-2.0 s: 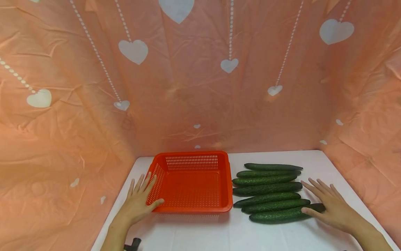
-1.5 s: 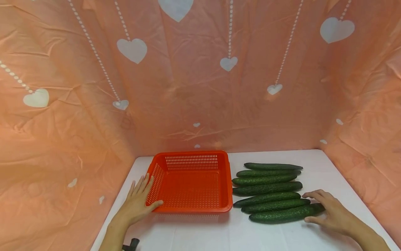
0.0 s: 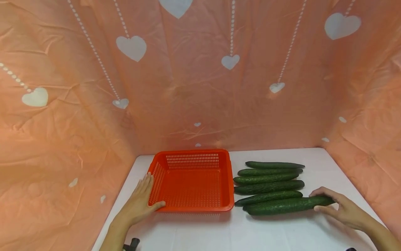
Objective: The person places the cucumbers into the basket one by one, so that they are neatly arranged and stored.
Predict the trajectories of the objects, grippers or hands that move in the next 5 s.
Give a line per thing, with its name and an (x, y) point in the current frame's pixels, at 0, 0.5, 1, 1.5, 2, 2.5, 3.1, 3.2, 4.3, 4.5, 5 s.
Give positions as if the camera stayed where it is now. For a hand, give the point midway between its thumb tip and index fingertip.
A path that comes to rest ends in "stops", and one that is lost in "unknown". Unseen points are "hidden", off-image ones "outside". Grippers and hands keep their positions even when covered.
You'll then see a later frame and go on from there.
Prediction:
green cucumber: (290, 206) (281, 192) (254, 182) (230, 176) (211, 178) (196, 182) (188, 194) (187, 195) (195, 202) stops
right hand: (310, 204) (301, 192) (272, 183) (247, 178) (227, 179) (209, 182) (198, 192) (198, 192) (239, 181) (252, 183) (278, 193)

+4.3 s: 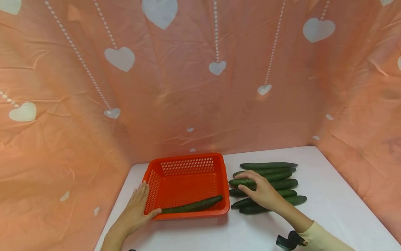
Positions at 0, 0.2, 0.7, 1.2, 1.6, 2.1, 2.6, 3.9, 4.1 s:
green cucumber: (273, 204) (273, 204) (273, 204) (273, 204) (273, 205) (275, 208) (275, 204) (251, 175) (242, 174)
right hand: (234, 183) (246, 184) (272, 193) (285, 201) (290, 203) (289, 208) (289, 203) (265, 174) (255, 173)

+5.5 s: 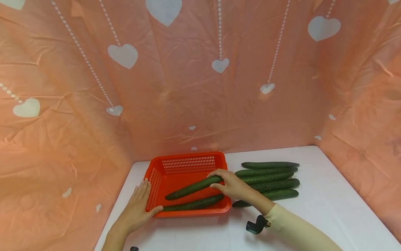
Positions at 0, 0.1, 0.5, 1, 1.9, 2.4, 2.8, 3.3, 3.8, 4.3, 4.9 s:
green cucumber: (195, 187) (194, 187) (190, 190) (189, 193) (192, 195) stops
right hand: (206, 184) (204, 184) (198, 187) (196, 191) (211, 182) (238, 185) (261, 189) (278, 192) (283, 193) (283, 197) (282, 199)

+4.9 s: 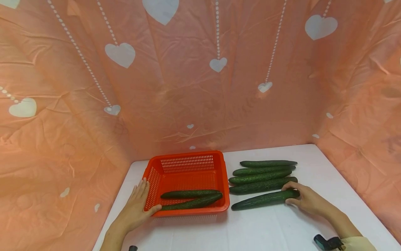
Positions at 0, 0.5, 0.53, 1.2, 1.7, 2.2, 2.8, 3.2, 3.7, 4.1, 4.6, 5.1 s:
green cucumber: (266, 199) (266, 193) (266, 192) (268, 177) (250, 172) (230, 170) (209, 172) (197, 175) (187, 178) (185, 182) (189, 182) (189, 184)
right hand: (280, 197) (282, 190) (283, 189) (286, 177) (267, 172) (247, 170) (223, 171) (209, 172) (198, 175) (195, 179) (194, 178) (210, 172)

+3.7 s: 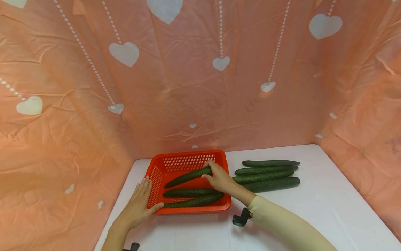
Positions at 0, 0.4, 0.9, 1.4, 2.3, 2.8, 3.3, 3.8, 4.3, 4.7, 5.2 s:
right hand: (200, 173) (197, 178) (196, 177) (212, 171) (251, 174) (270, 178) (283, 182) (285, 184) (283, 191) (283, 190) (289, 183)

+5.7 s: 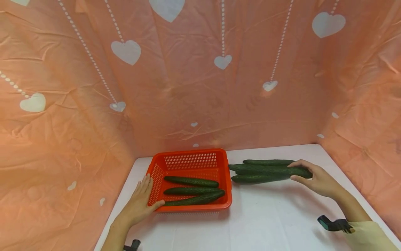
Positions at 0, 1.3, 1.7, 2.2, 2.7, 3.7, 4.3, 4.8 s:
green cucumber: (270, 169) (213, 164) (201, 164) (195, 164) (192, 166) (192, 174) stops
right hand: (286, 173) (227, 165) (214, 163) (206, 162) (201, 164) (213, 157) (244, 162) (268, 171)

